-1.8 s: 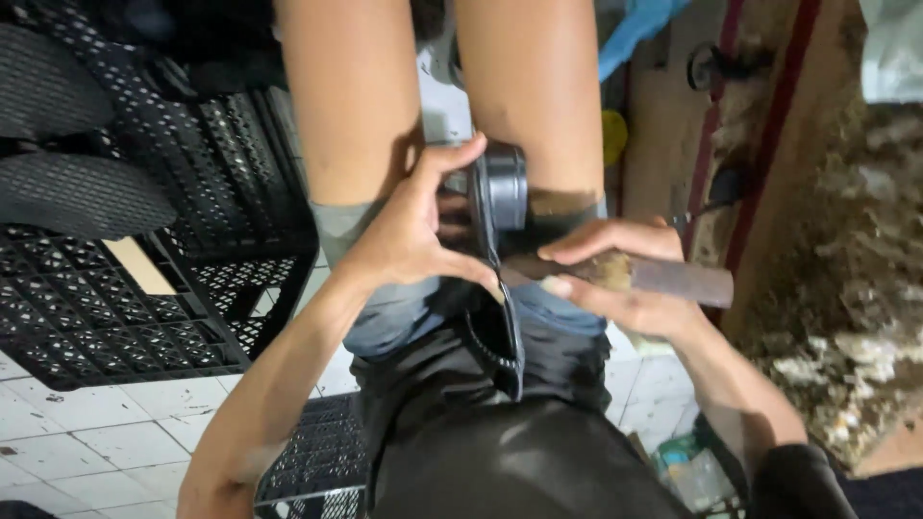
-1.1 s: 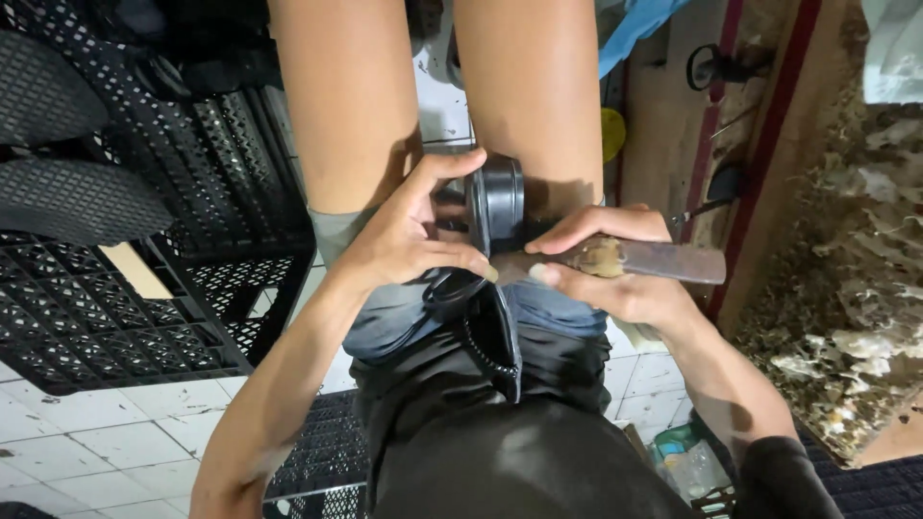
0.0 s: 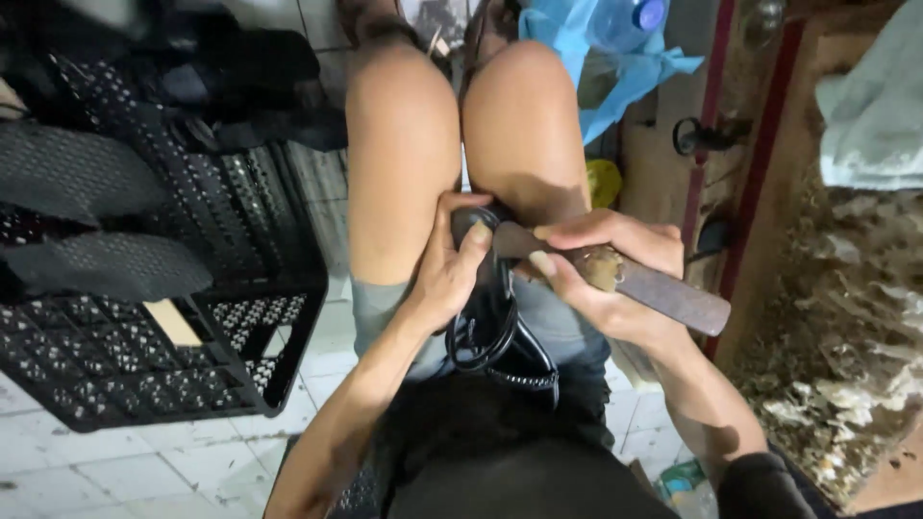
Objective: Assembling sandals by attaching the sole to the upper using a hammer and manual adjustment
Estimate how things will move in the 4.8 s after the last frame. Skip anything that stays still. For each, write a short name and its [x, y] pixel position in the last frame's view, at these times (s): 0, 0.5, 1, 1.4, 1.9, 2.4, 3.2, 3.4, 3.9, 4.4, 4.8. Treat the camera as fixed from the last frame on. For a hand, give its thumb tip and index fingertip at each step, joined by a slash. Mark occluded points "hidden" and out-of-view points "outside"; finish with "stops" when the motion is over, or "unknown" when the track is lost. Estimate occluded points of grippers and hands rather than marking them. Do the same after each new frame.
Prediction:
black strappy heeled sandal: [493, 300] [493, 319] [536, 379] [526, 431] [534, 477] [526, 488] [487, 332] [485, 327] [481, 332] [478, 325] [471, 322]
cobbler's hammer with dark handle: [603, 271] [688, 255] outside outside outside outside [601, 350] [592, 353] [615, 362] [587, 365] [615, 371]
left hand: [484, 233]/[484, 201] [537, 307]/[505, 236] [573, 413]/[556, 337] [561, 457]/[550, 381] [574, 473]/[562, 442] [544, 510]/[545, 442] [461, 203]/[495, 219] [460, 191]/[497, 214] [494, 331]/[466, 219] [490, 320]/[469, 211] [488, 339]/[467, 217]
right hand: [549, 259]/[552, 236] [599, 274]/[605, 253] outside/[692, 485] outside outside outside [548, 334]/[540, 320] [549, 338]/[541, 321] [570, 353]/[572, 331] [536, 349]/[531, 334] [564, 364]/[563, 343]

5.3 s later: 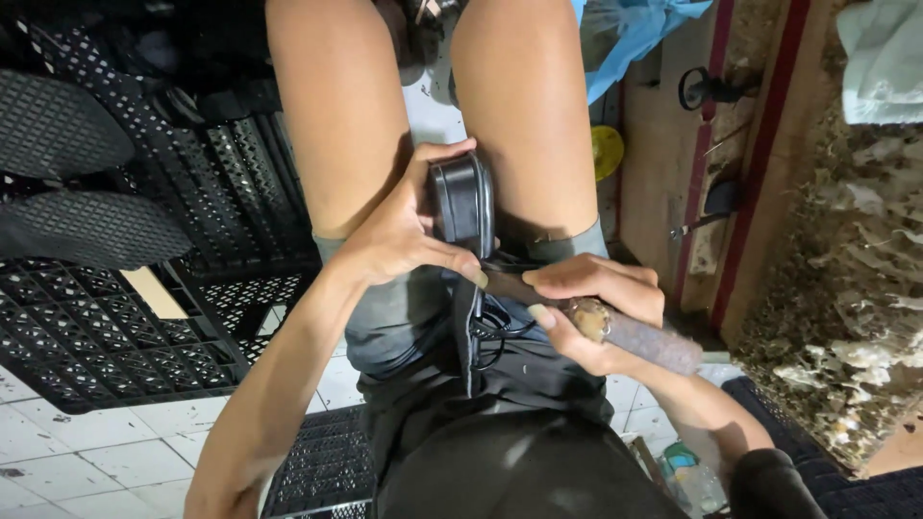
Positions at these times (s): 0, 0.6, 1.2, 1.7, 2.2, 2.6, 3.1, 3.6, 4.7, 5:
black strappy heeled sandal: [467, 268] [476, 270] [479, 268] [479, 268] [477, 267] [472, 265] [425, 382] [476, 263] [494, 290] [499, 288]
cobbler's hammer with dark handle: [588, 317] [599, 331] [594, 356] [583, 363] [591, 357] [592, 358] [599, 327] [596, 341] [613, 312] [632, 320]
left hand: [483, 282]/[471, 149] [478, 330]/[451, 174] [480, 331]/[457, 176] [483, 328]/[463, 175] [483, 324]/[462, 180] [477, 321]/[452, 182] [468, 290]/[499, 290] [544, 374]/[414, 205] [510, 317]/[483, 179] [509, 319]/[478, 187]
right hand: [538, 307]/[537, 285] [549, 331]/[549, 306] [543, 343]/[542, 325] [533, 349]/[533, 335] [544, 338]/[541, 325] [543, 348]/[544, 326] [505, 357]/[503, 340] [515, 338]/[529, 312] [549, 324]/[552, 300] [569, 328]/[574, 302]

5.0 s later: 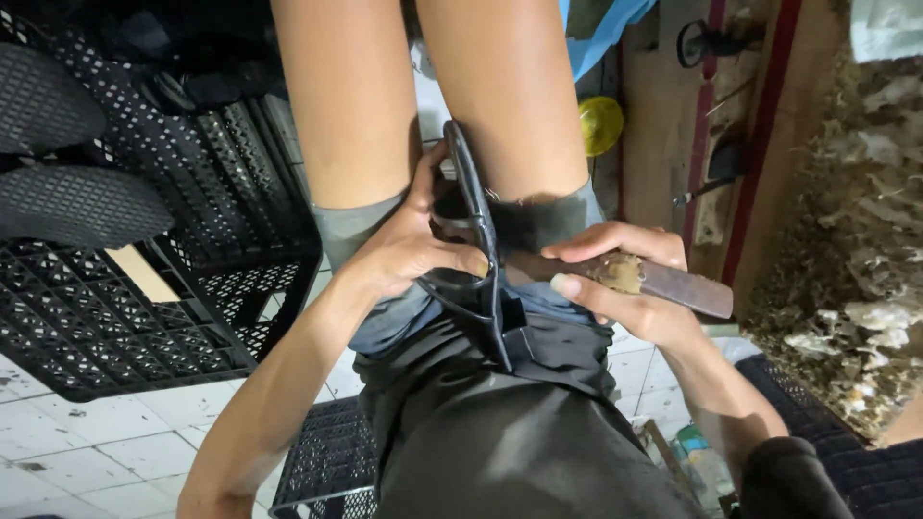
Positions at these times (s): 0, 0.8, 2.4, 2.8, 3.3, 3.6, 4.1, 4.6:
black strappy heeled sandal: [483, 252] [479, 253] [440, 210] [511, 180] [551, 174] [535, 335] [559, 413] [487, 221]
left hand: [493, 282]/[459, 149] [495, 267]/[458, 148] [417, 180]/[405, 131] [432, 141]/[432, 107] [517, 166]/[482, 115] [534, 309]/[529, 251] [556, 420]/[575, 376] [444, 265]/[481, 231]

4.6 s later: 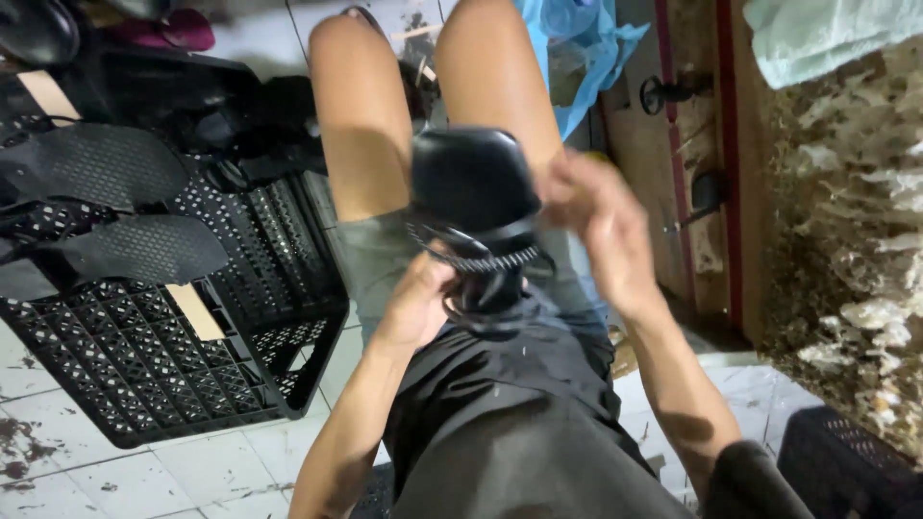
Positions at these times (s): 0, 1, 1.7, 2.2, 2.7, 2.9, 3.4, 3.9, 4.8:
black strappy heeled sandal: [479, 231] [411, 150] [436, 147] [490, 262] [484, 253] [469, 236] [457, 176] [483, 114] hidden
black strappy heeled sandal: [133, 6] [133, 6] [133, 6] [363, 36] [444, 80] [438, 64] [357, 20] outside hidden
left hand: [444, 268]/[475, 241] [294, 142]/[284, 99] outside [378, 137]/[336, 87] [459, 221]/[440, 147] [473, 203]/[414, 150] [466, 166]/[365, 111] [524, 103]/[403, 13] unknown
right hand: [601, 218]/[548, 174] [496, 197]/[480, 170] [504, 207]/[533, 123] [467, 204]/[534, 117] [435, 153]/[539, 113] [479, 146]/[522, 101] [453, 336]/[508, 201] [464, 264]/[515, 146] unknown

